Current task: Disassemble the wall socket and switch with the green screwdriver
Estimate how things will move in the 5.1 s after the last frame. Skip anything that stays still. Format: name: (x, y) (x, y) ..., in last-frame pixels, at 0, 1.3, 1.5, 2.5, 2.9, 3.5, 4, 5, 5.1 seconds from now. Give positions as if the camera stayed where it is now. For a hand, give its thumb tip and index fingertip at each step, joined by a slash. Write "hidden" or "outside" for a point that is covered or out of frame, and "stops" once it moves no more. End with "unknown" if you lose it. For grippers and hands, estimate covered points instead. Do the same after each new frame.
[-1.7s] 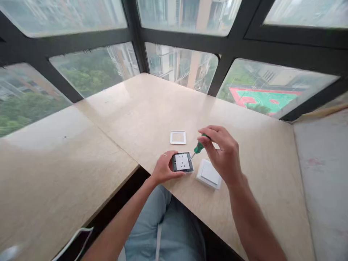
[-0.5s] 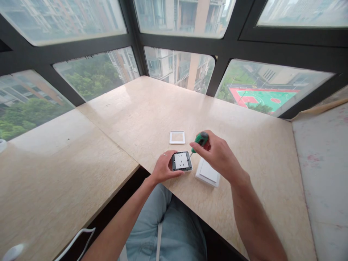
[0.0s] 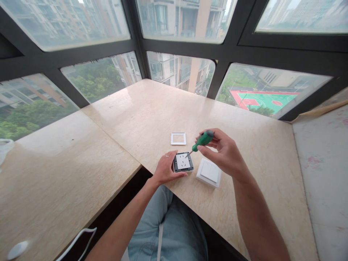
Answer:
green screwdriver: (199, 144) (210, 139) (207, 140) (200, 142) (199, 144) stops
white and gray socket module: (183, 162) (161, 147) (161, 147) (159, 137) (160, 137) (160, 140) (146, 127) (137, 131) (134, 132)
white socket back box: (186, 172) (161, 139) (160, 139) (168, 141) (167, 144) (165, 148) (160, 143) stops
left hand: (187, 174)/(180, 151) (151, 139)/(163, 140) (151, 137)/(163, 139) (166, 139)/(158, 138) (166, 145)/(153, 133) (165, 148)/(156, 134) (151, 135)/(140, 121) (141, 138)/(134, 125) (135, 140)/(135, 127)
right hand: (198, 146)/(200, 138) (207, 140)/(212, 131) (204, 141)/(209, 132) (197, 146)/(201, 136) (197, 150)/(199, 140) (196, 150)/(198, 140) stops

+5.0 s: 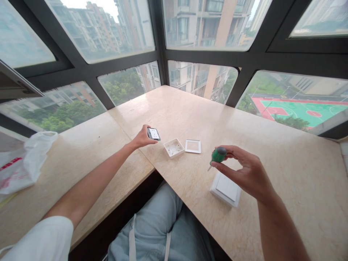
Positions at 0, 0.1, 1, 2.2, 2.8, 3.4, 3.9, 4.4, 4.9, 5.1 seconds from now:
green screwdriver: (217, 157) (217, 156) (216, 155) (214, 156) (209, 159) (205, 160) (203, 161) (198, 162) stops
white and gray socket module: (154, 134) (151, 135) (157, 141) (163, 137) (164, 138) (164, 138) (163, 138) (162, 136) (159, 134) (158, 133)
left hand: (157, 142)/(151, 128) (151, 143)/(152, 130) (152, 147)/(158, 139) (166, 143)/(164, 132) (164, 144)/(160, 135) (163, 144)/(160, 135) (163, 144)/(159, 134) (162, 143)/(157, 136) (160, 139)/(154, 132) (159, 139)/(155, 133)
right hand: (214, 161)/(216, 153) (214, 161)/(215, 154) (213, 161)/(215, 152) (210, 161)/(213, 153) (206, 162)/(207, 155) (202, 165)/(203, 157) (201, 164)/(201, 157) (196, 166)/(197, 159) stops

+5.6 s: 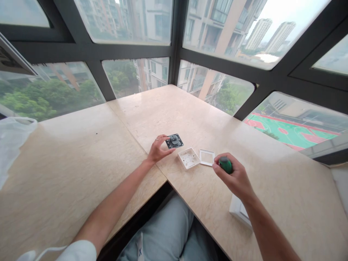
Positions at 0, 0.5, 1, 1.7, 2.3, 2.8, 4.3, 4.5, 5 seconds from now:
green screwdriver: (225, 165) (182, 144) (182, 144) (194, 144) (180, 152) hidden (189, 142) (189, 142) (195, 143)
white and gray socket module: (174, 141) (171, 141) (171, 140) (171, 139) (170, 134) (170, 134) (161, 133) stops
left hand: (174, 149)/(170, 139) (173, 148)/(168, 139) (173, 148)/(167, 139) (172, 147)/(166, 138) (167, 141)/(162, 133) (168, 142)/(164, 134) (155, 133)/(163, 135) (156, 134)/(163, 136) (154, 137)/(162, 136)
right hand: (214, 165)/(216, 165) (182, 150)/(176, 139) (181, 149)/(176, 139) (183, 139)/(185, 134) (169, 140)/(173, 139) unknown

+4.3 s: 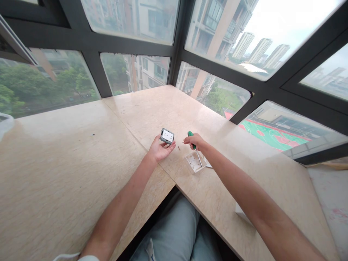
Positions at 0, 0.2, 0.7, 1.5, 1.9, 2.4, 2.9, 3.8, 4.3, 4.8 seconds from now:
green screwdriver: (194, 145) (194, 145) (201, 146) (201, 150) (210, 143) (216, 151) (205, 159) (293, 216) (281, 226) (268, 217)
white socket back box: (196, 162) (196, 162) (196, 162) (187, 140) (184, 135) stops
white socket cover frame: (209, 164) (209, 164) (209, 164) (209, 164) (209, 164) (206, 160) (169, 148) stops
white wall switch: (240, 210) (240, 210) (240, 210) (240, 210) (240, 210) (240, 210) (240, 210) (240, 210) (244, 203) (241, 201)
left hand: (162, 135)/(168, 138) (161, 136)/(168, 138) (159, 139)/(167, 138) (168, 143)/(172, 141) (172, 146)/(174, 143) (177, 152)/(178, 150) (180, 150)/(183, 149) (247, 222)/(246, 189) (245, 217)/(248, 186) (244, 218)/(246, 186)
right hand: (183, 136)/(184, 138) (183, 138)/(184, 140) (199, 155)/(199, 149) (190, 141)/(191, 143) (202, 143)/(204, 145) (209, 154)/(211, 156) (191, 151)/(195, 152) (283, 203)/(292, 205) (275, 215)/(280, 215) (266, 206)/(268, 203)

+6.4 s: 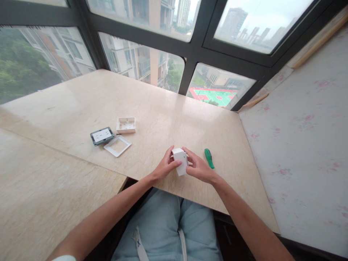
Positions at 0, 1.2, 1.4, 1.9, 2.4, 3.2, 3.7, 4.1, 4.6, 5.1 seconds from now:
white wall switch: (180, 160) (180, 160) (179, 161) (179, 161) (179, 162) (180, 164) (181, 168) (186, 166) (184, 166) (186, 170)
left hand: (181, 161)/(174, 144) (187, 169)/(177, 146) (187, 169)/(178, 146) (187, 171)/(179, 147) (185, 176)/(177, 145) (184, 178)/(181, 151) (182, 177)/(185, 159) (185, 192)/(184, 152) (186, 185)/(186, 151) (187, 184)/(188, 157)
right hand: (184, 169)/(180, 148) (184, 172)/(178, 152) (184, 173)/(178, 153) (185, 174)/(178, 154) (186, 176)/(182, 150) (185, 176)/(176, 156) (188, 170)/(180, 149) (189, 178)/(186, 149) (190, 183)/(187, 155) (193, 181)/(189, 160)

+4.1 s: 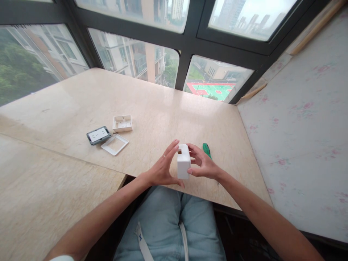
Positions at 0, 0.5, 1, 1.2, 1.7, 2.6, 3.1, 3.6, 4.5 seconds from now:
green screwdriver: (207, 152) (207, 152) (207, 152) (207, 152) (207, 152) (209, 158) (196, 181) (196, 181) (190, 183)
white wall switch: (184, 161) (182, 162) (184, 165) (177, 155) (173, 157) (160, 147) (161, 148) (161, 150) (163, 151)
left hand: (183, 186)/(179, 147) (184, 179)/(183, 146) (184, 179)/(185, 151) (182, 171)/(176, 144) (167, 148)/(179, 150) (150, 136)/(165, 141) (150, 135)/(159, 142) (155, 138)/(160, 144) (160, 141)/(164, 146)
right hand: (186, 173)/(182, 145) (187, 177)/(183, 150) (190, 176)/(186, 155) (193, 168)/(187, 162) (209, 161)/(198, 152) (208, 155)/(204, 154) (186, 167)/(184, 171) (186, 168)/(184, 171) (185, 172)/(180, 174)

